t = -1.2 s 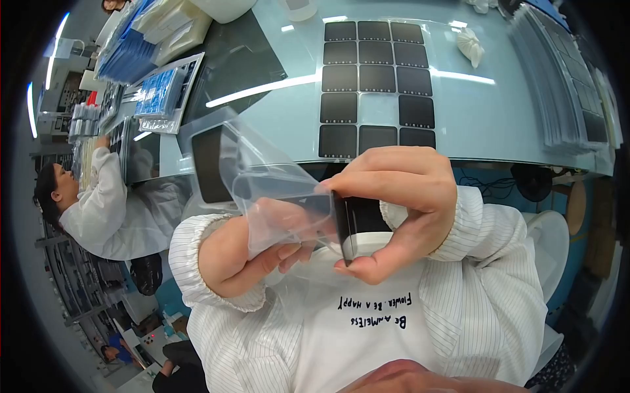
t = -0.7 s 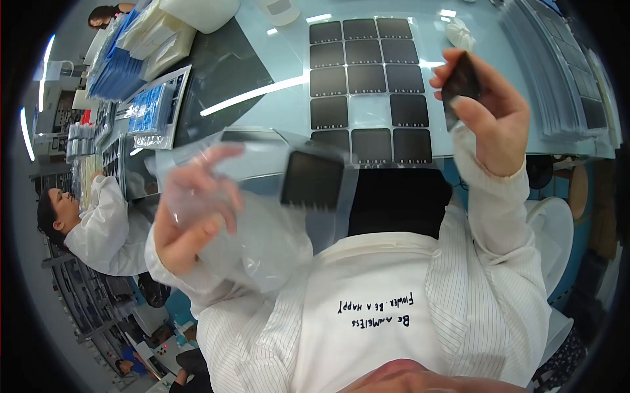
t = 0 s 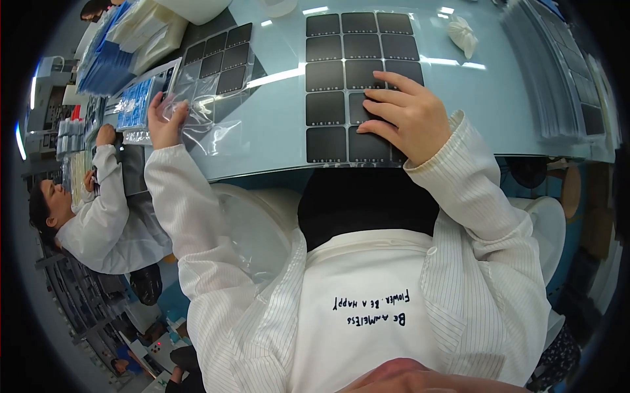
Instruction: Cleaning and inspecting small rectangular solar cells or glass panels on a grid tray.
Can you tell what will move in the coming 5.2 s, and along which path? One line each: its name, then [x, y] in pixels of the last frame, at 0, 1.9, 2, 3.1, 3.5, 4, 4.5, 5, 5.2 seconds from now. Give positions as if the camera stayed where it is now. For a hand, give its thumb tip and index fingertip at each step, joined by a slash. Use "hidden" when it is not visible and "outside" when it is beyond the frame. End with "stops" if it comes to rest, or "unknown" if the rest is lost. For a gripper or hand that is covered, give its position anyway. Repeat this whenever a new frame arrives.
clear film sheet with a few dark panels: [210, 88] [198, 44] stops
small dark rectangular panel: [360, 107] [372, 96] stops
crumpled white cloth: [463, 36] [392, 41] [376, 59] [423, 3] [420, 8] [414, 11] [416, 7] [399, 15] [375, 70]
translucent squeeze bottle: [279, 6] [279, 6] [279, 6] outside [340, 6] [332, 2] [332, 4] outside outside
left hand: [184, 104]/[166, 93] [293, 128]/[300, 88] [293, 129]/[299, 89] outside [307, 29]/outside [291, 20]/outside [295, 26]/outside outside outside
right hand: [366, 125]/[374, 106] [388, 66]/[393, 53] [380, 83]/[382, 67] [435, 3]/[415, 5] [430, 4]/[411, 7] [423, 5]/[406, 10] [424, 4]/[407, 7] [410, 7]/[399, 10] [380, 78]/[373, 59]

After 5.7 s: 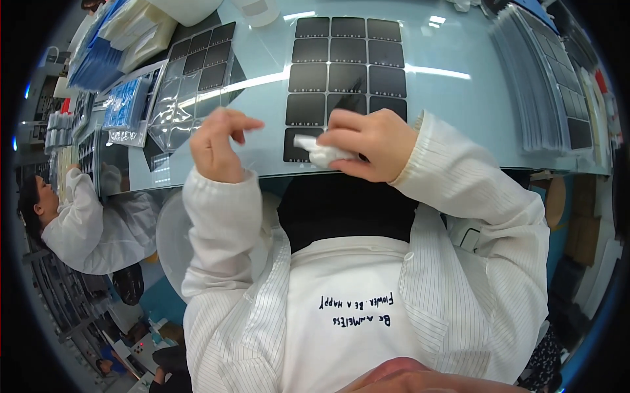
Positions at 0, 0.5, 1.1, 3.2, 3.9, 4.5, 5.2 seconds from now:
crumpled white cloth: [325, 151] [349, 82] [335, 42] [323, 136] [336, 146] [348, 156] [403, 44]
left hand: [222, 115]/[253, 125] [259, 147]/[256, 164] [256, 141]/[246, 154] [247, 135]/[240, 144] [253, 113]/[247, 141] [243, 124]/[262, 107] [287, 131]/[272, 84]
right hand: [345, 142]/[338, 124] [368, 91]/[367, 73] [336, 63]/[341, 47] [334, 142]/[331, 122] [320, 76]/[331, 62] [367, 148]/[360, 132] [399, 61]/[403, 44]

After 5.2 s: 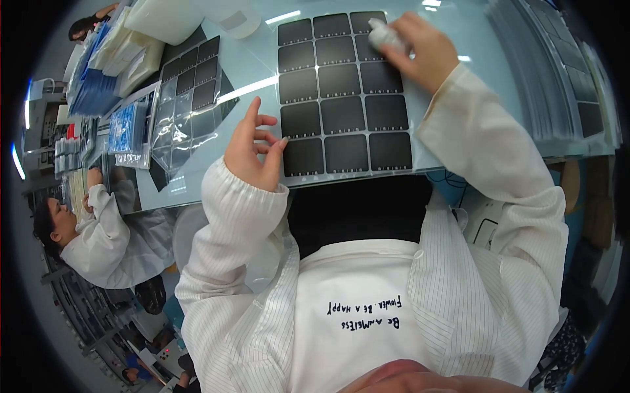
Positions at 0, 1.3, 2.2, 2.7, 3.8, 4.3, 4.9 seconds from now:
small dark rectangular panel: [343, 114] [343, 114] [343, 114] [343, 114] [343, 114] [334, 146] [342, 145]
sheet with grid of dark panels: [341, 85] [344, 117] [345, 118] [344, 125] [339, 109] [335, 109] [339, 113]
crumpled white cloth: [385, 37] [367, 46] [294, 74] [275, 87] [456, 30] [452, 39] [452, 39]
left hand: [280, 144]/[257, 101] [273, 177]/[283, 162] [272, 179]/[283, 164] [274, 181]/[284, 165] [270, 166]/[278, 156] [270, 167]/[253, 122] [270, 142]/[267, 107]
right hand: [383, 56]/[385, 37] [376, 65]/[374, 44] [310, 82]/[304, 64] [285, 78]/[282, 60] [450, 35]/[462, 25] [429, 174]/[426, 182] [413, 110]/[401, 98]

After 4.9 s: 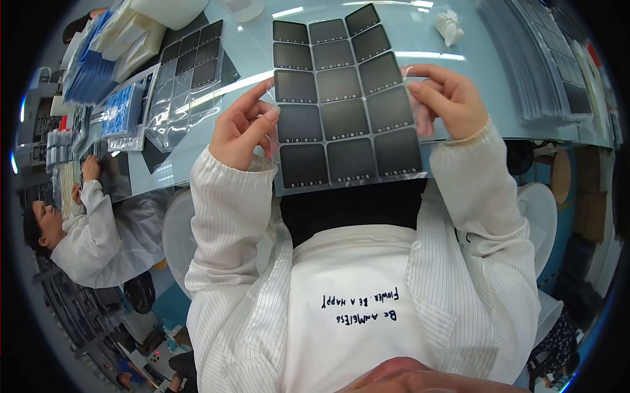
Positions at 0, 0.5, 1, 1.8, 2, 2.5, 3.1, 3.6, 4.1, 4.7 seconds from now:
small dark rectangular panel: [345, 118] [355, 131] [351, 133] [353, 139] [352, 141] [353, 146] [365, 109] [385, 107] [585, 78] hidden
sheet with grid of dark panels: [340, 93] [347, 100] [345, 103] [348, 106] [348, 105] [349, 102] [356, 78] [370, 75] [573, 46] [547, 36]
left hand: [273, 114]/[271, 83] [263, 135]/[262, 95] [258, 135]/[258, 97] [261, 139]/[264, 99] [259, 140]/[261, 99] [265, 148]/[263, 103] [303, 115]/[292, 82] [301, 120]/[297, 98] [298, 120]/[300, 106] [297, 119]/[301, 107]
right hand: [413, 86]/[400, 77] [448, 98]/[430, 80] [446, 97]/[426, 80] [457, 107]/[436, 84] [457, 113]/[438, 87] [454, 125]/[442, 97] [421, 116]/[419, 69] [437, 147]/[446, 103] unknown

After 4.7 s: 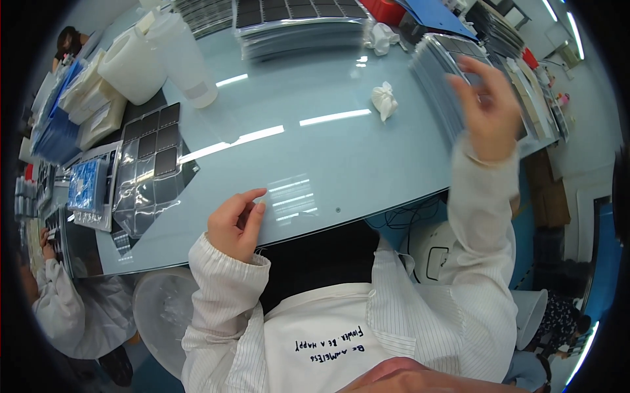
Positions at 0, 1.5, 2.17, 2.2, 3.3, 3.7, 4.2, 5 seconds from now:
sheet with grid of dark panels: [298, 10] [313, 252] [300, 229] [302, 229] [311, 244] [299, 248] [294, 246] [295, 303]
small dark rectangular panel: hidden [345, 118] [367, 174] [370, 177] [378, 186] [368, 190] [323, 206] [264, 259]
left hand: [260, 205]/[262, 193] [235, 206]/[253, 182] [229, 211]/[227, 197] [231, 213]/[228, 197] [212, 227]/[203, 197] [192, 228]/[184, 199] [260, 231]/[231, 197] [245, 299]/[247, 228]
right hand: [459, 79]/[471, 59] [405, 251]/[406, 251] [402, 191]/[383, 194] [401, 191]/[383, 196] [407, 199]/[396, 200] [397, 207]/[386, 207] [360, 222]/[350, 220] [330, 264]/[317, 263]

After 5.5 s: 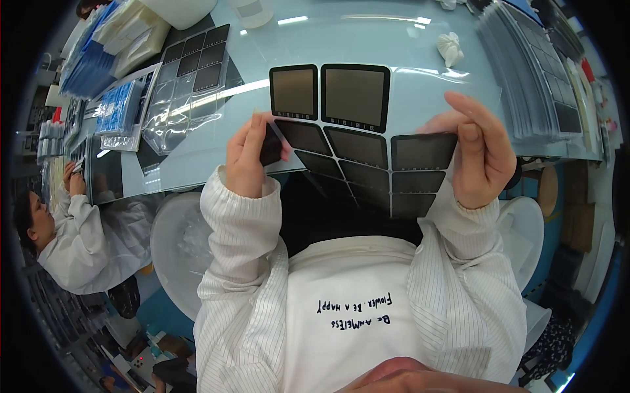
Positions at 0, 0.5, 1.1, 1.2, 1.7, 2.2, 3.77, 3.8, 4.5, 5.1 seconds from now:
sheet with grid of dark panels: [356, 157] [348, 140] [373, 116] [372, 119] [364, 127] [374, 127] [413, 130] [412, 130] [381, 129] [359, 116]
small dark rectangular panel: [270, 145] [222, 149] [249, 161] [248, 171] [235, 188] [238, 192] [267, 208] [266, 208] [236, 203] [214, 198]
left hand: [258, 116]/[281, 121] [244, 122]/[244, 95] [273, 155]/[277, 121] [276, 162]/[273, 119] [262, 180]/[246, 115] [268, 186]/[251, 119] [302, 203]/[290, 133] [302, 202]/[289, 133] [272, 194]/[252, 131] [247, 184]/[224, 127]
right hand: [469, 124]/[451, 93] [486, 121]/[418, 114] [485, 96]/[468, 74] [482, 97]/[466, 76] [489, 116]/[474, 96] [495, 120]/[482, 95] [538, 84]/[522, 56] [537, 85]/[520, 57] [526, 79]/[501, 46] [514, 52]/[486, 30]

